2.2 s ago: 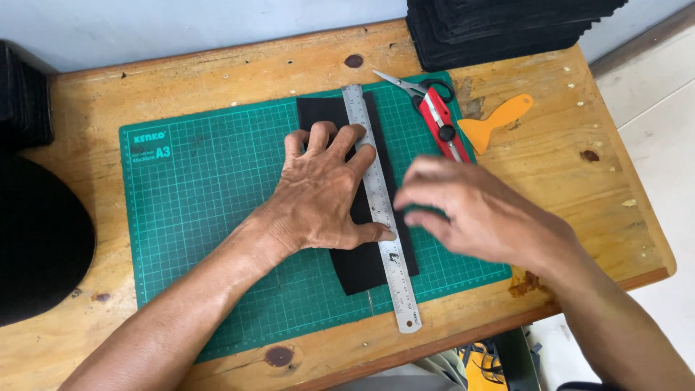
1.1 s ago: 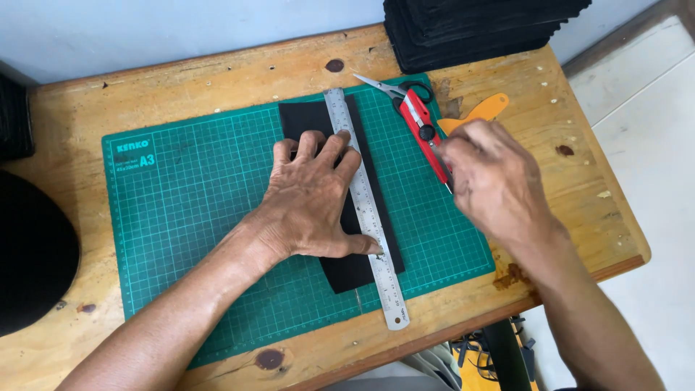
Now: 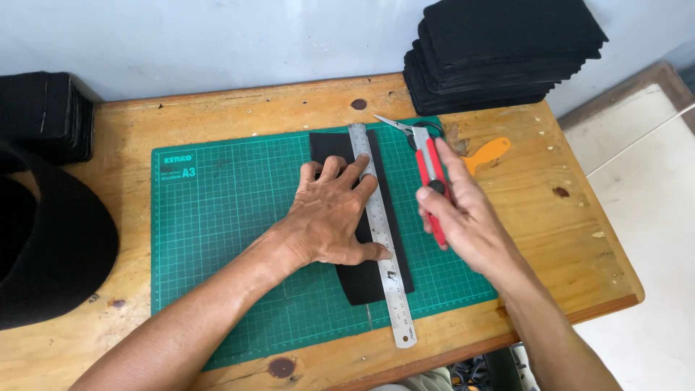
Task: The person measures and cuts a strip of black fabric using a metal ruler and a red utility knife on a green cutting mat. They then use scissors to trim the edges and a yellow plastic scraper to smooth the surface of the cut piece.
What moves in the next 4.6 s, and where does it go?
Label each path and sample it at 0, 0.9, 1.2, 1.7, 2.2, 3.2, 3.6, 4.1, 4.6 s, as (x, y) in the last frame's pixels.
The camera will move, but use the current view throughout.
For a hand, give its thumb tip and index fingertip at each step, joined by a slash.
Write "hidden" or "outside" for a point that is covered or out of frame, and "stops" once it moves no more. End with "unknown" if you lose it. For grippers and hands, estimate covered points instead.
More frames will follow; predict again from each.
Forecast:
red utility knife: (433, 182) (387, 176) (385, 177) (380, 175) (385, 183) (399, 232) (408, 260) (417, 299) (427, 339)
right hand: (423, 192)/(441, 135) (384, 185)/(388, 144) (381, 186)/(387, 144) (378, 193)/(381, 142) (390, 197)/(382, 153) (403, 250)/(391, 198) (410, 284)/(397, 219) (431, 331)/(406, 256) (446, 377)/(414, 294)

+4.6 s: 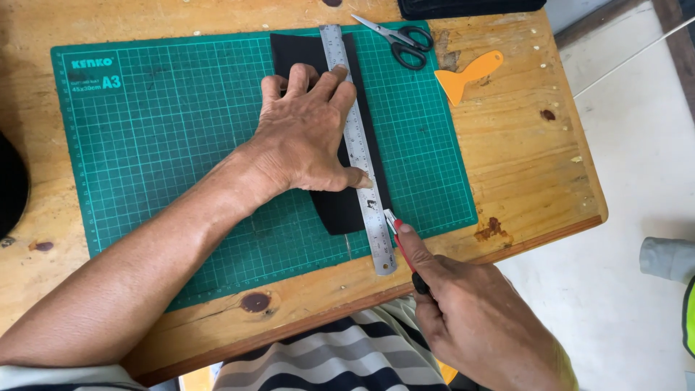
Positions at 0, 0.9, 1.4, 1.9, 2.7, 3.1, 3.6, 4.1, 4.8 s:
red utility knife: (412, 264) (378, 77) (370, 85) (363, 85) (385, 156) (395, 185) (407, 239) (418, 276) (378, 60)
left hand: (366, 189)/(349, 97) (366, 182)/(341, 113) (367, 182)/(343, 117) (365, 183)/(342, 113) (366, 182)/(343, 117) (366, 188)/(349, 100) (367, 189)/(349, 104) (368, 189)/(349, 105) (368, 183)/(343, 113)
right hand: (428, 298)/(398, 220) (375, 106)/(380, 43) (364, 108)/(368, 47) (365, 103)/(354, 46) (392, 177)/(373, 121) (408, 207)/(380, 144) (425, 262)/(386, 197) (431, 298)/(394, 232) (372, 89)/(376, 30)

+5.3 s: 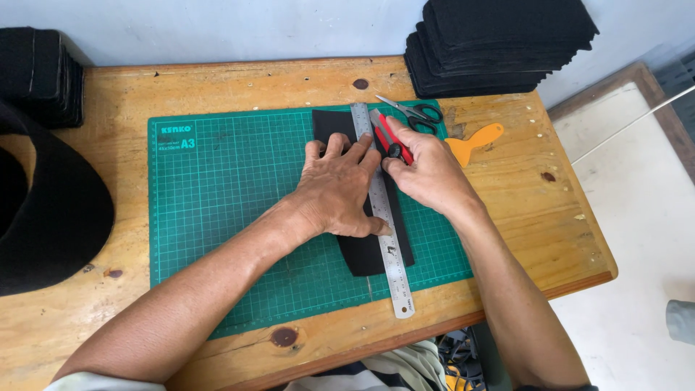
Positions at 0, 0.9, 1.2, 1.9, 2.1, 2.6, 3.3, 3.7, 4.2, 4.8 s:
red utility knife: (390, 142) (431, 179) (398, 104) (381, 96) (380, 96) (381, 93) (376, 87) (378, 86) (416, 137) (436, 140)
left hand: (390, 230)/(371, 172) (386, 236)/(373, 163) (390, 229)/(370, 171) (389, 229)/(371, 169) (388, 229)/(369, 170) (386, 229)/(368, 170) (388, 231)/(367, 170) (389, 231)/(366, 168) (391, 231)/(366, 172) (376, 191)/(354, 159)
right hand: (391, 163)/(388, 119) (425, 202)/(434, 136) (380, 126)/(398, 115) (379, 119)/(395, 100) (378, 119)/(394, 100) (378, 121)/(394, 100) (372, 112)/(392, 94) (374, 110)/(394, 94) (404, 149)/(416, 116) (426, 155)/(434, 138)

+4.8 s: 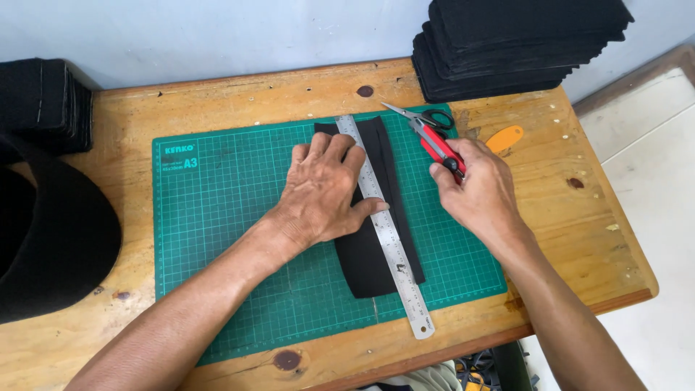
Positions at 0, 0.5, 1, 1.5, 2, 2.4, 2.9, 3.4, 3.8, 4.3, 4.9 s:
black fabric sheet: (364, 228) (364, 228) (364, 228) (364, 228) (364, 228) (364, 228) (364, 228) (364, 228) (364, 228) (364, 204) (352, 199)
metal ruler: (384, 226) (372, 219) (373, 218) (373, 218) (372, 218) (372, 221) (372, 223) (373, 227) (340, 253) stops
red utility knife: (442, 152) (424, 154) stops
thin black fabric offcut: (399, 201) (399, 201) (391, 192) (404, 193) (429, 176) (433, 191) (396, 176) (394, 188) (405, 184) (367, 190) (367, 190)
left hand: (380, 207)/(356, 173) (382, 232)/(355, 154) (381, 235)/(356, 152) (380, 237)/(356, 153) (379, 236)/(356, 154) (380, 219)/(358, 150) (380, 219)/(370, 146) (371, 161)/(366, 130) (331, 178)/(338, 117) (364, 125)/(370, 119) (333, 108)/(341, 93)
right hand: (435, 164)/(443, 145) (413, 182)/(423, 182) (387, 212)/(409, 217) (414, 199)/(424, 207) (435, 190)/(448, 200) (370, 139)/(391, 137) (396, 122)/(385, 124) (377, 119)/(374, 124) (394, 111)/(387, 112) (424, 89)/(418, 93) (426, 133)/(436, 123)

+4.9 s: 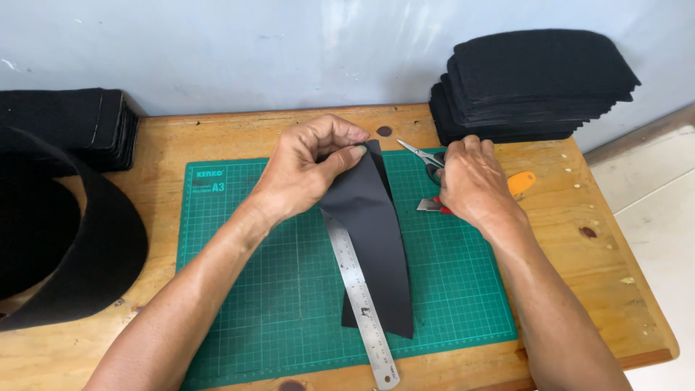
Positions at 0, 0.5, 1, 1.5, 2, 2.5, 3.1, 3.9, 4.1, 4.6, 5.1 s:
black fabric sheet: (372, 237) (363, 235) (355, 234) (350, 233) (351, 232) (355, 233) stops
black-handled scissors: (430, 161) (421, 148) (384, 193) (368, 188) (369, 187) (369, 185) stops
left hand: (358, 151)/(367, 138) (342, 152)/(357, 139) (340, 151)/(336, 133) (339, 154)/(326, 137) (341, 154)/(326, 136) stops
right hand: (441, 176)/(452, 167) (419, 175)/(431, 168) (407, 203)/(416, 224) (383, 199)/(396, 214) (381, 199)/(394, 217) (375, 201)/(393, 216) (374, 204)/(391, 220) (384, 189)/(395, 209) (376, 195)/(389, 212) (376, 196)/(395, 213) (372, 193)/(389, 215)

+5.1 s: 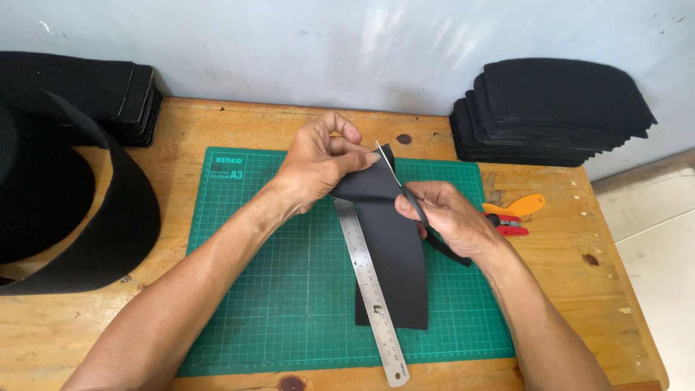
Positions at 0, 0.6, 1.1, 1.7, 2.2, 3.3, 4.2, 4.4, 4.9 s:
black fabric sheet: (386, 236) (388, 236) (389, 237) (391, 231) (392, 229) (394, 220) (398, 183) (385, 173) (369, 171)
black-handled scissors: (402, 188) (403, 190) (441, 151) (432, 171) (438, 181) stops
left hand: (371, 158)/(357, 140) (371, 159)/(357, 141) (376, 161)/(367, 143) (362, 179)/(370, 169) (362, 177)/(366, 164) (373, 161)/(364, 159) (390, 166)/(383, 149) (383, 152)/(377, 133) (370, 145)/(360, 119)
right hand: (395, 198)/(408, 221) (394, 203)/(413, 224) (423, 170)/(424, 154) (440, 184)/(439, 174) (420, 226)/(414, 220) (606, 356)/(611, 348) (430, 172)/(426, 183) (453, 169)/(446, 183) (475, 176)/(476, 176)

